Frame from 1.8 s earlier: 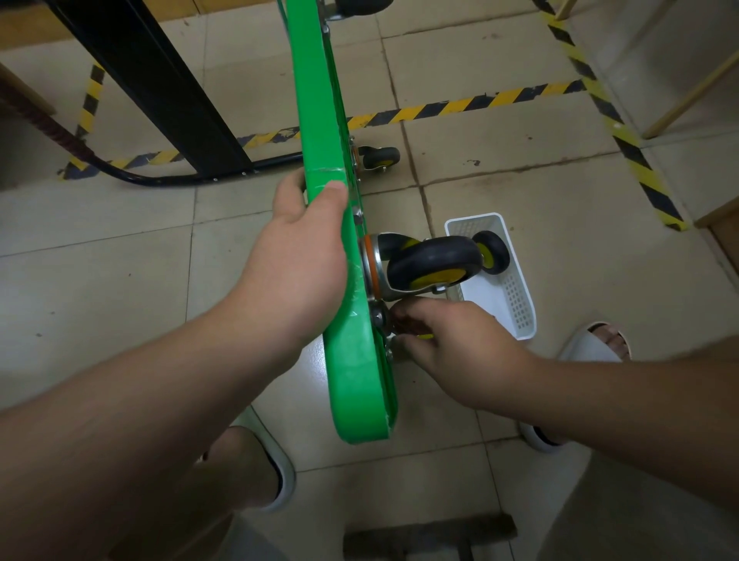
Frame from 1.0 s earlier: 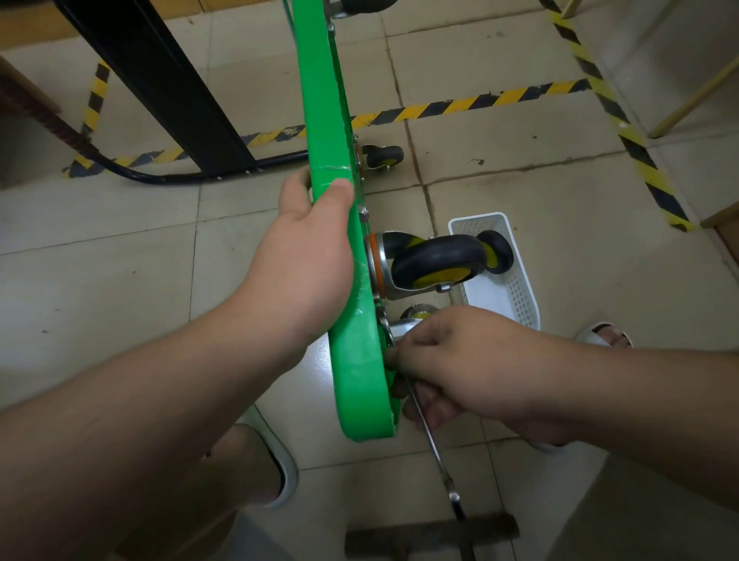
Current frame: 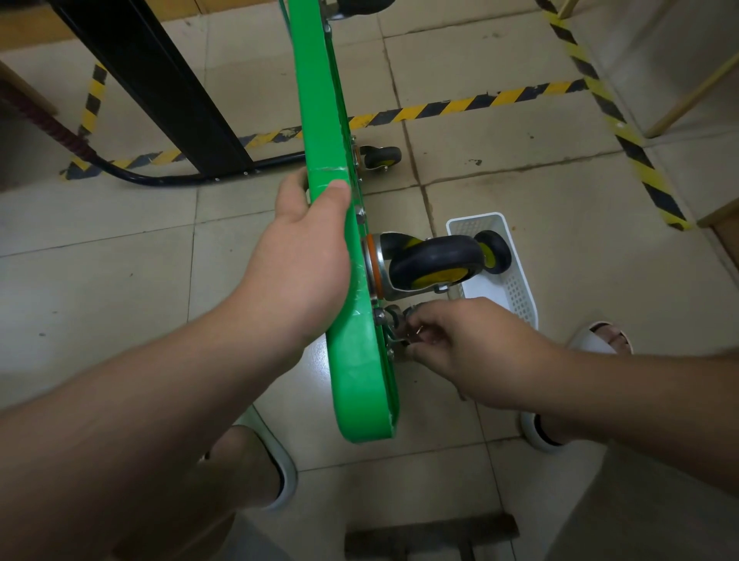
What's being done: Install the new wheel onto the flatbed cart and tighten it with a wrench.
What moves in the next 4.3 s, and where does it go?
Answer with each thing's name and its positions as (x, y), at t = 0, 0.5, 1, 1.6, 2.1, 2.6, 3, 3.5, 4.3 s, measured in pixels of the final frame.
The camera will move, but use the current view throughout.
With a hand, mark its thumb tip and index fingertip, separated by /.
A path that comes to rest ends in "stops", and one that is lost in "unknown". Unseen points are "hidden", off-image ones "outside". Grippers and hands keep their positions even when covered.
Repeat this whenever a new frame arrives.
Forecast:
silver open-end wrench: (423, 347) (407, 330) (404, 331) (424, 415) (423, 405) (422, 396) (420, 397) (453, 396) (520, 316)
right hand: (407, 345)/(403, 335) (396, 337)/(387, 325) (394, 339)/(385, 332) (392, 352)/(413, 389) (385, 349)/(394, 374) (385, 340)/(387, 362) (384, 339)/(385, 365) (407, 356)/(414, 384) (523, 318)/(524, 318)

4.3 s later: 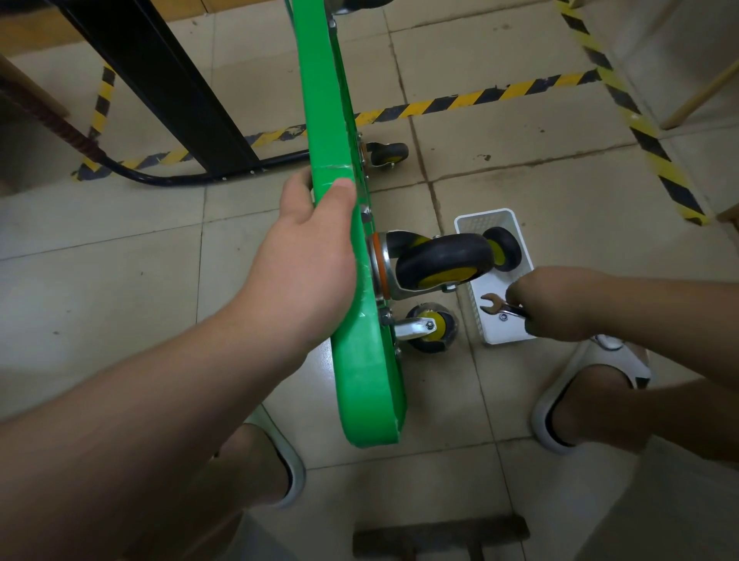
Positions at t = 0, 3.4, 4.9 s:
silver open-end wrench: (531, 315) (525, 273) (525, 273)
small metal nut: (502, 317) hidden (386, 291)
left hand: (334, 170)/(335, 157) (353, 169)/(360, 167) (336, 170)/(336, 151)
right hand: (534, 317)/(535, 317) (509, 322)/(508, 314) (400, 304)/(389, 286)

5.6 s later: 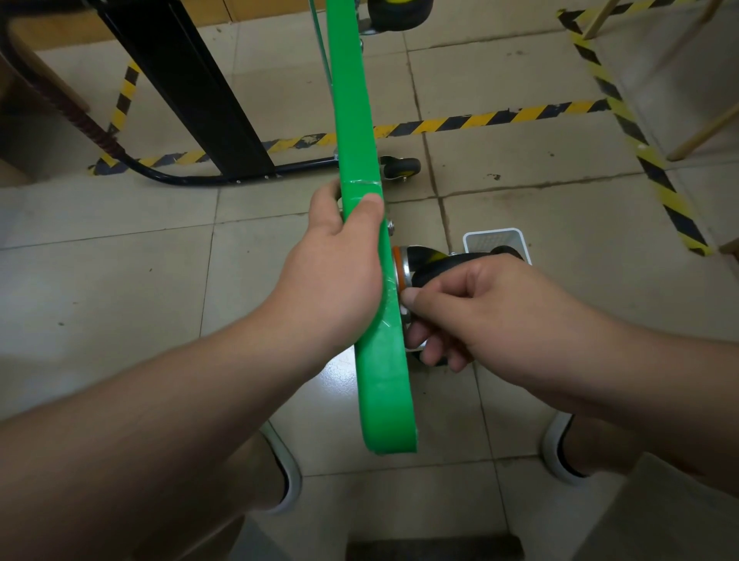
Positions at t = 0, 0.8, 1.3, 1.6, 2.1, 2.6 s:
right hand: (401, 291)/(408, 336) (417, 326)/(403, 311) (412, 306)/(416, 317) (407, 310)/(407, 321) (413, 332)/(405, 307) (401, 288)/(426, 347)

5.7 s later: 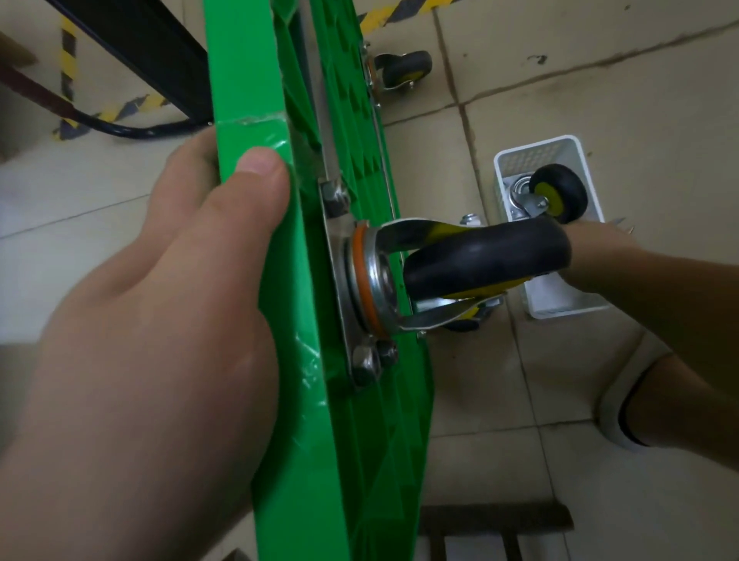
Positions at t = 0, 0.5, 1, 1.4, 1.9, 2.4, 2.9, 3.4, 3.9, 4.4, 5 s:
silver open-end wrench: hidden (619, 240) (579, 235) (640, 149) (658, 206) (475, 392) (445, 407) (430, 465) outside outside (459, 511)
small metal nut: (366, 363) (366, 363) (366, 363) (366, 363) (366, 363) (366, 363) (366, 363) (372, 360) (347, 435) (347, 460) (372, 366)

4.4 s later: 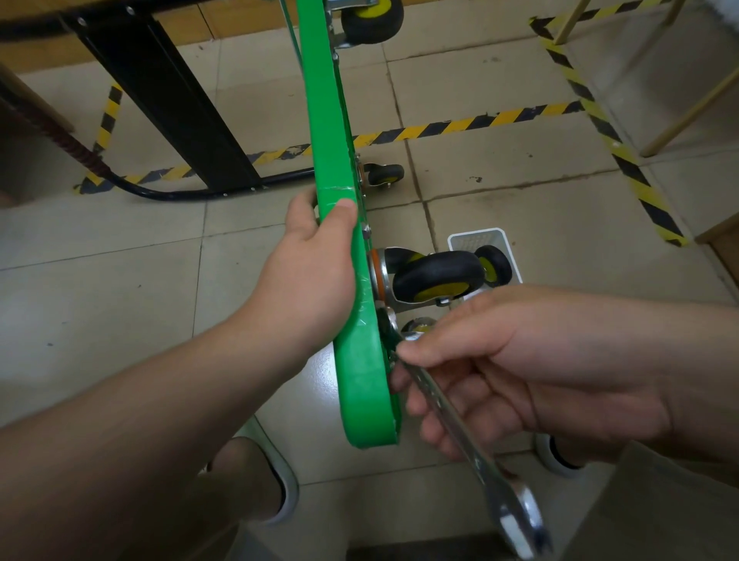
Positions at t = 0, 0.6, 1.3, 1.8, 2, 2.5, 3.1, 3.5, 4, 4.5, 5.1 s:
silver open-end wrench: (448, 419) (427, 402) (446, 363) (461, 430) (444, 397) (428, 363) (410, 397) (422, 420) (455, 424) (428, 416) (427, 395)
right hand: (395, 359)/(394, 394) (396, 369)/(399, 371) (386, 318)/(391, 348) (417, 381)/(425, 388) (413, 361)/(416, 362) (406, 352)/(404, 333) (393, 365)/(390, 362) (386, 349)/(390, 379) (392, 358)/(400, 392) (396, 365)/(406, 372) (382, 330)/(383, 362)

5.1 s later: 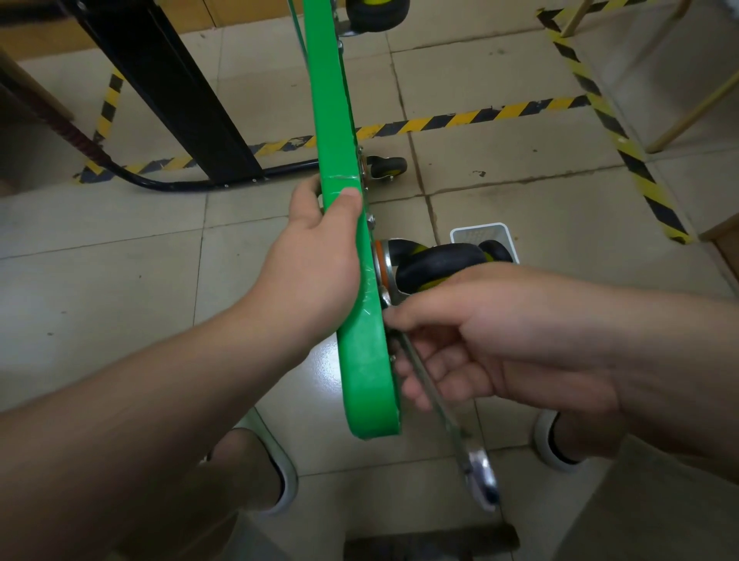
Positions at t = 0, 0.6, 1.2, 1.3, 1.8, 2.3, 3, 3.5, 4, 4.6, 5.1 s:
silver open-end wrench: (430, 387) (469, 434) (422, 396) (421, 401) (438, 363) (413, 279) (452, 401) (416, 375) (419, 418) (454, 418) (432, 408)
right hand: (384, 322)/(385, 354) (398, 370)/(409, 398) (391, 344)/(393, 357) (388, 342)/(390, 361) (388, 314)/(391, 312) (374, 282)/(368, 289) (426, 374)/(419, 360) (395, 360)/(392, 337) (396, 350)/(392, 368) (395, 345)/(396, 376) (400, 371)/(408, 375)

